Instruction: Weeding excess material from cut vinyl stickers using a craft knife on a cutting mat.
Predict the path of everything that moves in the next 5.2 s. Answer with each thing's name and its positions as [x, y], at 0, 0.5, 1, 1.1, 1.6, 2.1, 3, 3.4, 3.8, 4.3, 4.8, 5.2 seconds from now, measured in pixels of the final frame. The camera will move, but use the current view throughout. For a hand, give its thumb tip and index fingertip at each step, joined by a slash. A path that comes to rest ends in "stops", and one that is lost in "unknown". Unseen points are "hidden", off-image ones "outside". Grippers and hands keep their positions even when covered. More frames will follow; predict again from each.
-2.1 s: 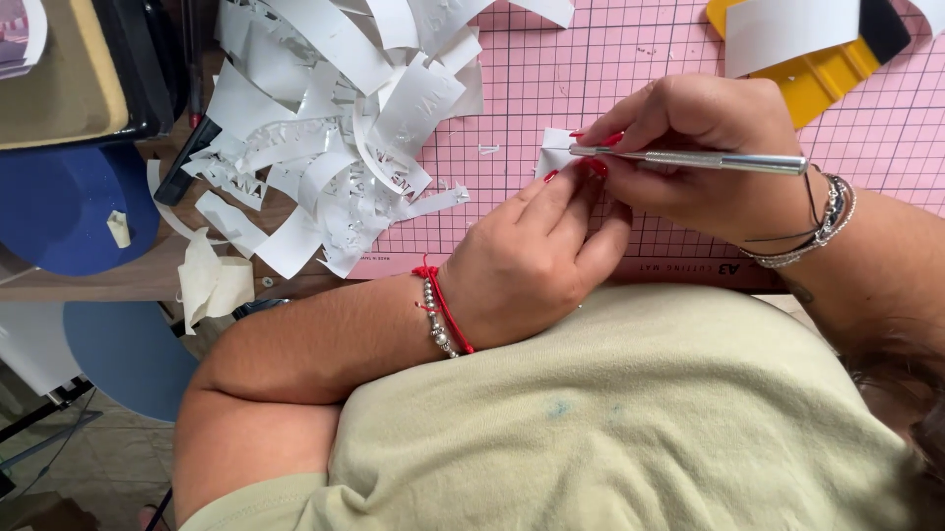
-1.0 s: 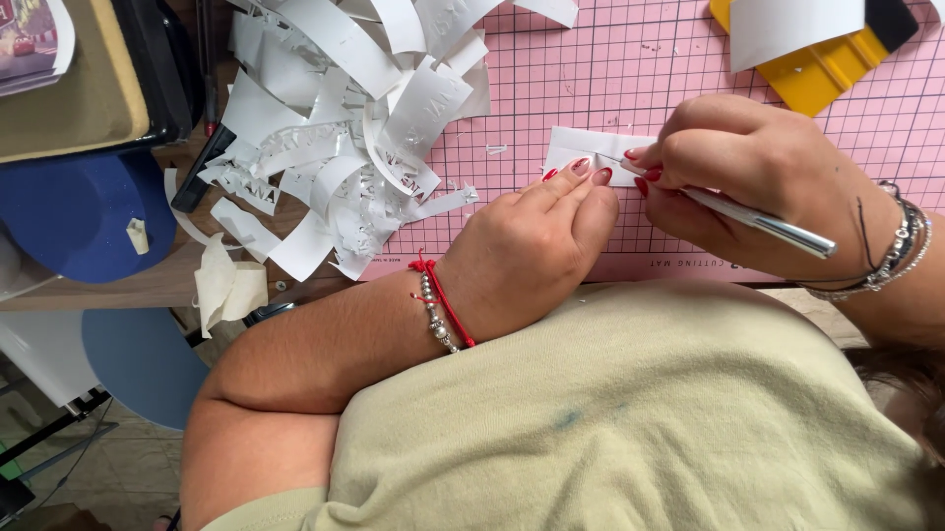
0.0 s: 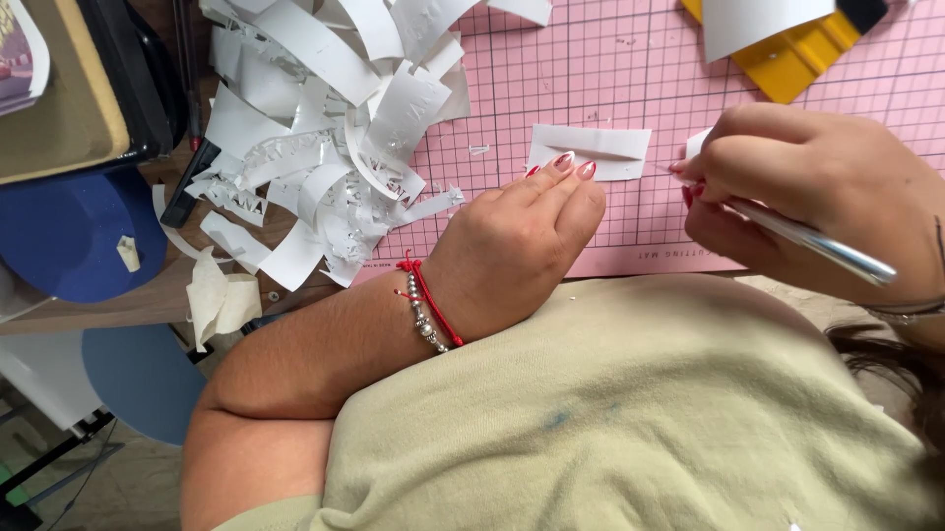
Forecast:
silver craft knife: [783, 226] [622, 156] [730, 50] [727, 66] [698, 159] [783, 113] [745, 115] [723, 114] [823, 112] [772, 217] [751, 231] [752, 231]
narrow white vinyl strip: [591, 140] [576, 141] [620, 41] [613, 52] [579, 172] [545, 241] [547, 227] [438, 80] stops
left hand: [591, 206]/[585, 201] [575, 216]/[579, 215] [581, 207]/[580, 204] [584, 198]/[578, 200] [555, 163]/[570, 152] [577, 274]/[536, 201] [545, 231]/[522, 211] [465, 98]/[435, 48] [598, 175]/[595, 168] [596, 181]/[609, 165] stops
right hand: [692, 205]/[698, 185] [621, 155]/[631, 121] [677, 53]/[685, 43] [651, 68]/[679, 57] [597, 165]/[608, 140] [649, 86]/[671, 68] [647, 95]/[660, 84] [667, 80]/[640, 90] [832, 37]/[773, 82] [674, 180]/[724, 194] [660, 192]/[713, 212] [662, 191]/[714, 213]

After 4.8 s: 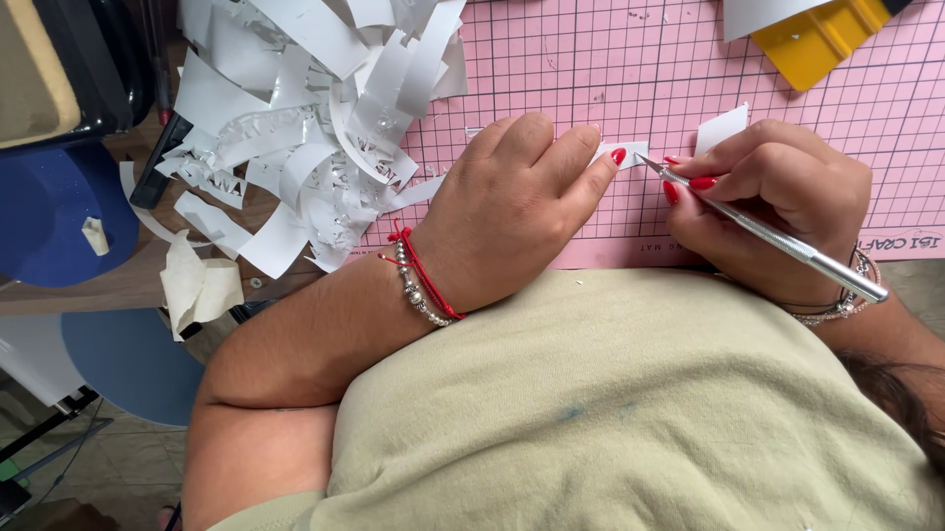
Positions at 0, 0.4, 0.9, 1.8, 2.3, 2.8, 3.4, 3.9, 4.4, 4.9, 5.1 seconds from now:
silver craft knife: [762, 229] [763, 229] [760, 232] [772, 230] [787, 220] [759, 220] [736, 226] [729, 227] stops
left hand: [595, 170]/[610, 153] [595, 170]/[609, 152] [595, 173]/[610, 152] [594, 169]/[608, 151] [587, 190]/[572, 140] [577, 178]/[585, 158] [561, 193]/[588, 170] [558, 196]/[588, 172] [557, 198]/[588, 167] [555, 199]/[586, 169] [558, 188]/[584, 166]
right hand: [666, 183]/[723, 207] [668, 182]/[724, 209] [666, 187]/[724, 215] [680, 174]/[729, 198] [714, 153]/[768, 182] [668, 177]/[721, 188] [643, 187]/[686, 201] [640, 185]/[686, 203] [641, 183]/[690, 200] stops

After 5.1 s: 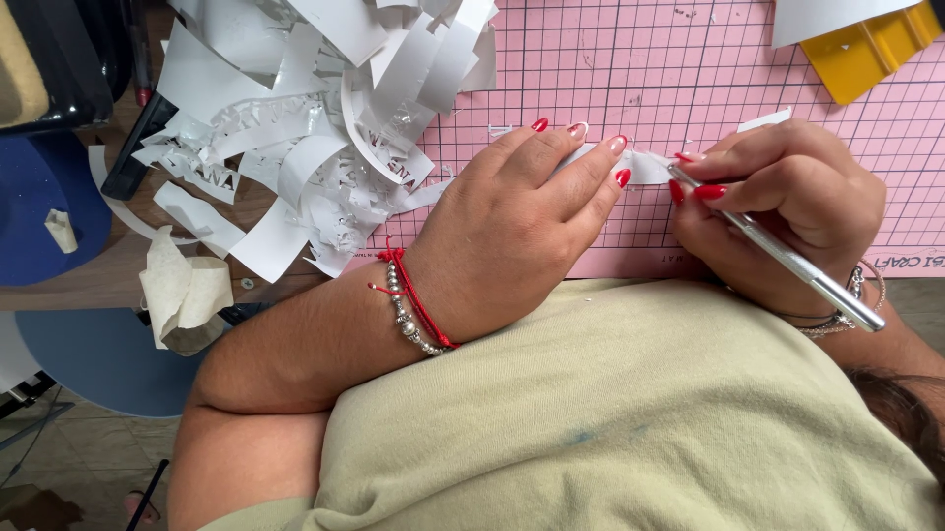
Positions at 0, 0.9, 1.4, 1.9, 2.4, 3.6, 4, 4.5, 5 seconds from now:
silver craft knife: [765, 240] [791, 244] [782, 245] [792, 245] [800, 213] [761, 129] [764, 127] [761, 131] [759, 138]
tapered white vinyl sticker piece: [629, 164] [635, 161] [619, 164] [614, 170] [614, 189] stops
left hand: [591, 200]/[618, 176] [606, 172]/[623, 131] [574, 151]/[590, 119] [580, 159]/[592, 131] [585, 141]/[581, 136] [533, 215]/[581, 181] [553, 214]/[580, 181] [555, 217]/[579, 178] [543, 213]/[583, 176]
right hand: [677, 190]/[730, 211] [700, 182]/[765, 206] [698, 190]/[764, 213] [709, 190]/[773, 207] [691, 188]/[751, 178] [654, 141]/[713, 134] [656, 139]/[714, 136] [664, 141]/[726, 128] [665, 146]/[730, 137]

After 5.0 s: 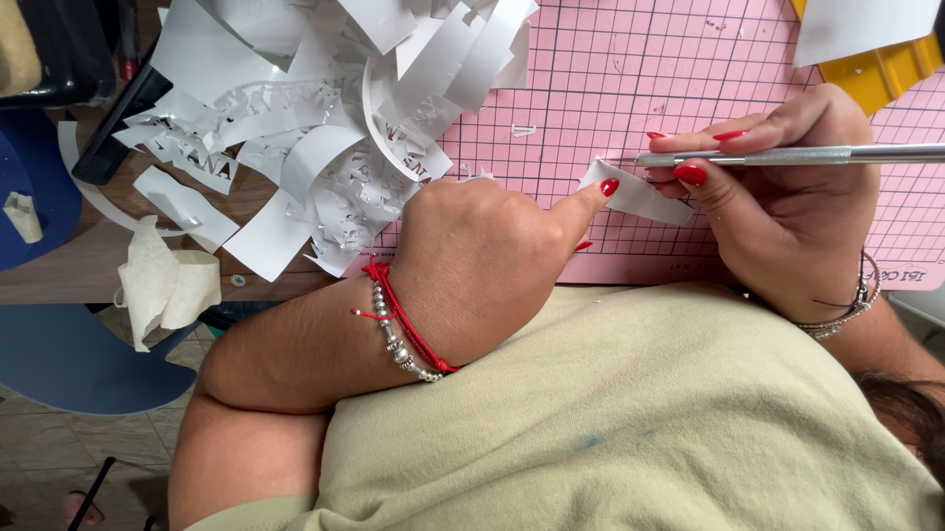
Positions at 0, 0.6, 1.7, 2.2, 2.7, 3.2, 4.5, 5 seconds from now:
silver craft knife: [786, 155] [790, 156] [784, 171] [773, 196] [824, 190] [916, 184] [660, 21] [663, 21]
left hand: [564, 218]/[606, 181] [584, 218]/[603, 189] [588, 217]/[602, 189] [584, 225]/[599, 191] [581, 197]/[546, 224] [642, 214]/[643, 202] [646, 217]/[607, 210] [650, 206]/[608, 207]
right hand: [689, 156]/[758, 152] [689, 160]/[763, 150] [680, 169]/[750, 162] [676, 184]/[754, 182] [733, 183]/[809, 169] [848, 177]/[914, 158] [634, 48]/[654, 83] [628, 50]/[649, 84]

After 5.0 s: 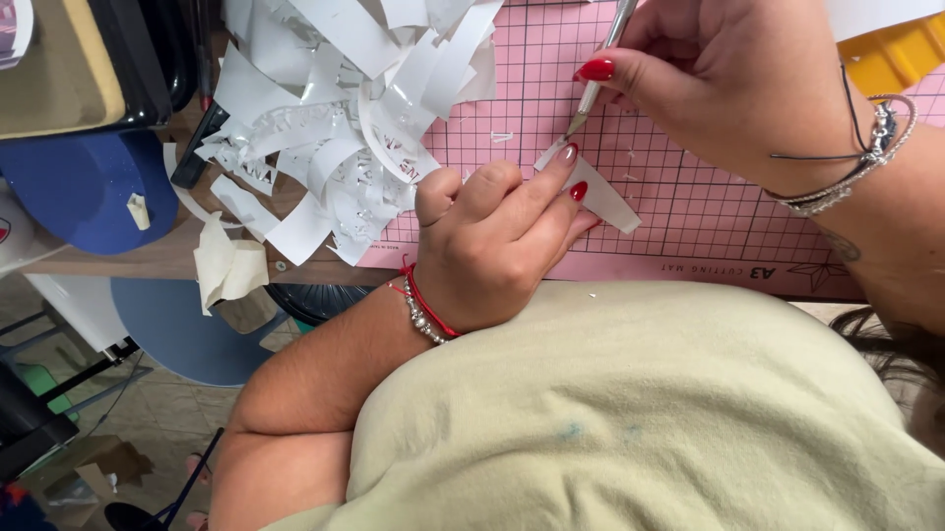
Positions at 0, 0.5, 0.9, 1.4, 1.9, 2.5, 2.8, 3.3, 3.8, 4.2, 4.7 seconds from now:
silver craft knife: [617, 27] [617, 36] [620, 36] [622, 39] [626, 34] [625, 34] [625, 38] [659, 23] outside [719, 2] outside
tapered white vinyl sticker piece: [591, 184] [591, 187] [593, 187] [592, 186] [594, 184] [594, 184] [594, 186] [589, 198] [615, 174] [628, 182] [611, 175]
left hand: [601, 199]/[562, 201] [597, 206]/[569, 208] [592, 208]/[566, 204] [593, 211]/[566, 197] [591, 213]/[575, 191] [594, 210]/[563, 199] [589, 207]/[551, 182] [550, 165]/[543, 177] [573, 154]/[579, 165] [591, 190]/[583, 198] [597, 184]/[593, 188]
right hand: [587, 55]/[612, 85] [589, 62]/[601, 87] [586, 72]/[605, 92] [586, 79]/[611, 93] [587, 80]/[614, 88] [585, 83]/[620, 87] [584, 84]/[619, 90] [609, 57]/[646, 75] [702, 64]/[734, 26] [633, 108]/[692, 43] [636, 96]/[698, 36]

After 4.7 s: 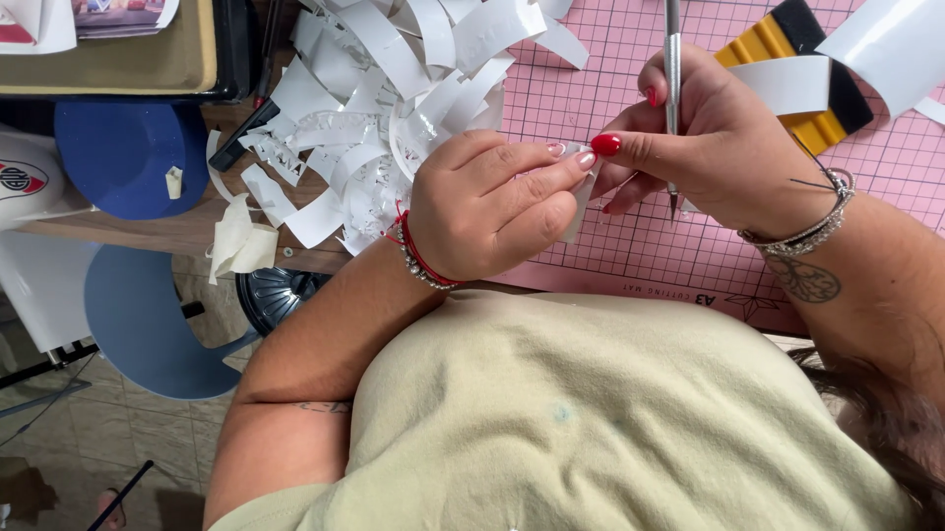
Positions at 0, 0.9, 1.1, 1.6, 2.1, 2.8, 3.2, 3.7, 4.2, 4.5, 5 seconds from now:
silver craft knife: [673, 81] [682, 72] [683, 72] [681, 73] [679, 76] [678, 79] [679, 79] [727, 71] [788, 57] [773, 50] [766, 54]
tapered white vinyl sticker piece: [583, 192] [576, 190] [577, 190] [577, 191] [576, 192] [573, 194] [568, 197] [585, 144] [608, 114] [602, 109] [598, 110]
left hand: [572, 184]/[569, 193] [569, 188]/[566, 192] [571, 186]/[567, 193] [564, 188]/[563, 192] [568, 190]/[564, 192] [565, 189]/[562, 194] [559, 187]/[560, 191] [592, 188]/[548, 187] [628, 153]/[582, 150] [609, 141]/[589, 146] [593, 129]/[577, 153]
right hand: [607, 141]/[651, 104] [609, 146]/[664, 100] [609, 147]/[664, 101] [608, 150]/[662, 103] [609, 152]/[657, 107] [607, 152]/[659, 107] [608, 153]/[661, 107] [625, 130]/[702, 82] [635, 133]/[736, 92] [620, 136]/[721, 91] [624, 129]/[719, 82]

